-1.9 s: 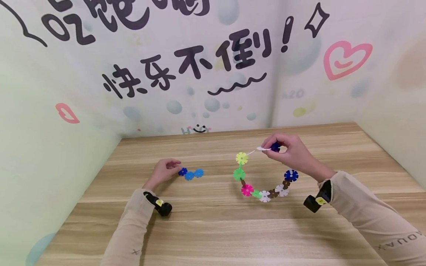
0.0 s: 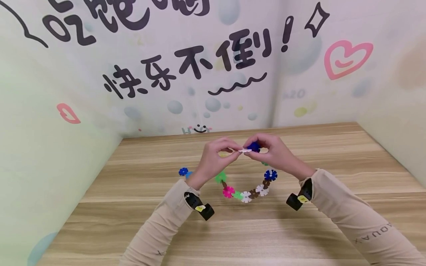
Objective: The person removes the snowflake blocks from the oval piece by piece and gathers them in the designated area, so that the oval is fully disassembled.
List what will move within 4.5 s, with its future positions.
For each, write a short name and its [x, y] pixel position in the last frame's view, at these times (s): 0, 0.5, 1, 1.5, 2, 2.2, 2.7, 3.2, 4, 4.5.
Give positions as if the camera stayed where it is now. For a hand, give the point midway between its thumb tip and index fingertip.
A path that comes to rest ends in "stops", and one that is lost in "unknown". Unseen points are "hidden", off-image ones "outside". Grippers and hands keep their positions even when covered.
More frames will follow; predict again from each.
multicolored snowflake block chain: [246, 197] [240, 192] [247, 194] [260, 190] [264, 189] [266, 191] [266, 190] [268, 190] [267, 191] [264, 191]
white snowflake block: [245, 151] [240, 148] [241, 152] [215, 146] [193, 153] [187, 157] [177, 167] [174, 176] stops
dark blue snowflake block: [254, 147] [250, 146] [251, 149] [264, 143] [270, 146] [271, 147] [271, 148] [273, 148] [271, 150] [266, 151]
dark green snowflake block: hidden [263, 160] [266, 160] [279, 154] [284, 158] [286, 159] [287, 160] [288, 160] [286, 161] [282, 161]
white snowflake block: hidden [266, 168] [270, 168] [283, 163] [288, 166] [290, 167] [291, 168] [293, 168] [290, 169] [287, 168]
left hand: [240, 151] [236, 148] [241, 151] [217, 147] [194, 152] [188, 155] [177, 165] [174, 173] [174, 169] [188, 161]
right hand: [245, 151] [247, 148] [250, 149] [260, 145] [268, 147] [270, 148] [270, 149] [272, 149] [269, 151] [265, 152]

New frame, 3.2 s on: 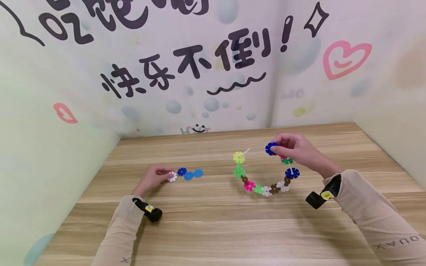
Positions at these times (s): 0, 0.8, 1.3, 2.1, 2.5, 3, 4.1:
multicolored snowflake block chain: [267, 191] [266, 192] [263, 191] [257, 189] [254, 188] [251, 188] [261, 192]
dark blue snowflake block: [272, 149] [270, 150] [265, 151] [254, 154] [248, 156] [244, 153] [237, 149]
pink snowflake block: hidden [281, 158] [277, 159] hidden hidden [255, 160] [247, 151]
dark green snowflake block: [287, 160] [285, 161] [281, 161] [270, 162] hidden hidden [256, 147]
left hand: [173, 173] [173, 169] [186, 161] [227, 159] [240, 159] [240, 155] [233, 149]
right hand: [271, 149] [268, 151] [264, 152] [254, 154] [248, 156] [246, 152] [245, 151]

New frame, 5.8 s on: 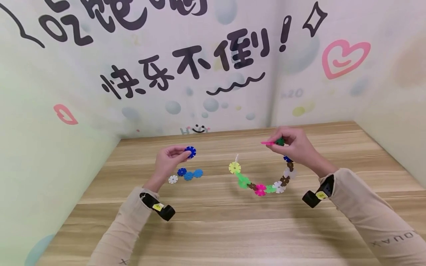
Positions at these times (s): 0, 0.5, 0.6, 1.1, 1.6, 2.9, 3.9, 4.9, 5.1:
multicolored snowflake block chain: [278, 187] [280, 190] [282, 191] [283, 191] [284, 193] [276, 198] [258, 201] [255, 192] [256, 190]
dark blue snowflake block: [190, 152] [175, 161] [173, 164] [171, 170] [172, 171] hidden [173, 172] stops
pink snowflake block: [268, 143] [267, 147] [268, 148] [268, 148] [269, 151] [257, 157] [239, 160] [235, 156] [235, 156]
dark green snowflake block: [280, 141] [279, 145] [280, 145] [281, 146] [282, 148] [269, 153] [249, 155] [244, 152] [244, 152]
left hand: [189, 152] [175, 160] [173, 163] [170, 169] [171, 169] [203, 156] [236, 162] [231, 157] [233, 158]
right hand: [267, 146] [267, 150] [268, 151] [268, 152] [269, 153] [257, 159] [239, 162] [241, 154] [242, 154]

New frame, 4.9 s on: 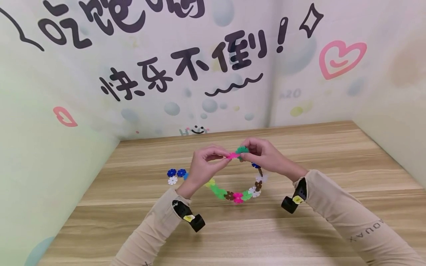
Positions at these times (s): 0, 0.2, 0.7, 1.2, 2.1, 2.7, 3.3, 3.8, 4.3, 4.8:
multicolored snowflake block chain: [253, 192] [254, 190] [258, 190] [266, 178] [274, 185] [274, 186] [274, 186] [275, 187] [270, 187] [266, 187]
pink snowflake block: [233, 156] [233, 157] [234, 156] [219, 159] [176, 160] [164, 171] [161, 178] stops
dark green snowflake block: [242, 152] [242, 152] [243, 151] [260, 137] [266, 147] [266, 149] [265, 148] [267, 148] [263, 150] [256, 151]
left hand: [230, 157] [232, 158] [233, 157] [221, 158] [176, 159] [165, 169] [162, 176] [162, 176] [169, 164] [194, 160]
right hand: [240, 154] [241, 154] [241, 154] [254, 141] [264, 149] [263, 150] [263, 150] [265, 150] [260, 152] [254, 153]

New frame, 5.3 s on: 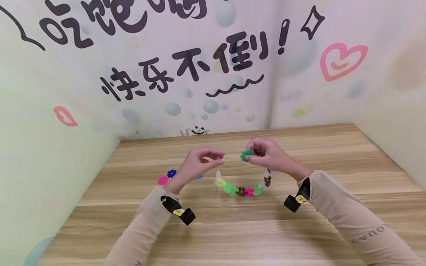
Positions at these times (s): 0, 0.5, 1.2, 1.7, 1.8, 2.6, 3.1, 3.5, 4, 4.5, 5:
multicolored snowflake block chain: [258, 189] [253, 191] [254, 182] [261, 186] [261, 186] [278, 184] [279, 187] stops
dark green snowflake block: [247, 155] [241, 158] [232, 148] [233, 153] [234, 153] [191, 149] [168, 159] [159, 166] [160, 170] [163, 171] [163, 172]
white snowflake block: hidden hidden [242, 150] [243, 153] [243, 154] [263, 146] [262, 150] stops
left hand: [223, 159] [235, 160] [227, 150] [231, 152] [232, 152] [188, 149] [168, 158] [160, 166] stops
right hand: [246, 158] [240, 160] [240, 152] [242, 154] [242, 155] [263, 148] [262, 152] stops

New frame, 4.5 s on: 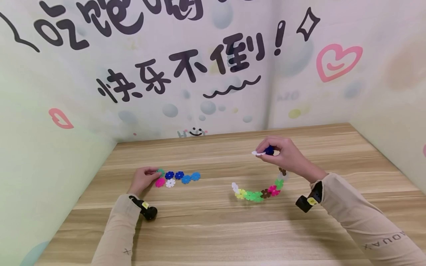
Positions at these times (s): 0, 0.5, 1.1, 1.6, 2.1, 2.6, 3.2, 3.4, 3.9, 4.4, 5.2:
multicolored snowflake block chain: [274, 190] [274, 190] [273, 188] [268, 190] [263, 191] [260, 195] [251, 195] [251, 193] [255, 194] [266, 191] [265, 194]
white snowflake block: [257, 153] [257, 153] [255, 152] [250, 155] [245, 156] [242, 158] [235, 154] [234, 154] [235, 158] [198, 155] [182, 166]
left hand: [159, 171] [158, 169] [172, 158] [201, 157] [228, 157] [238, 160] [230, 155] [230, 156] [233, 158] [202, 154] [182, 165]
right hand: [257, 155] [257, 155] [255, 154] [250, 156] [245, 158] [240, 160] [241, 152] [242, 154] [242, 156] [256, 149] [255, 158]

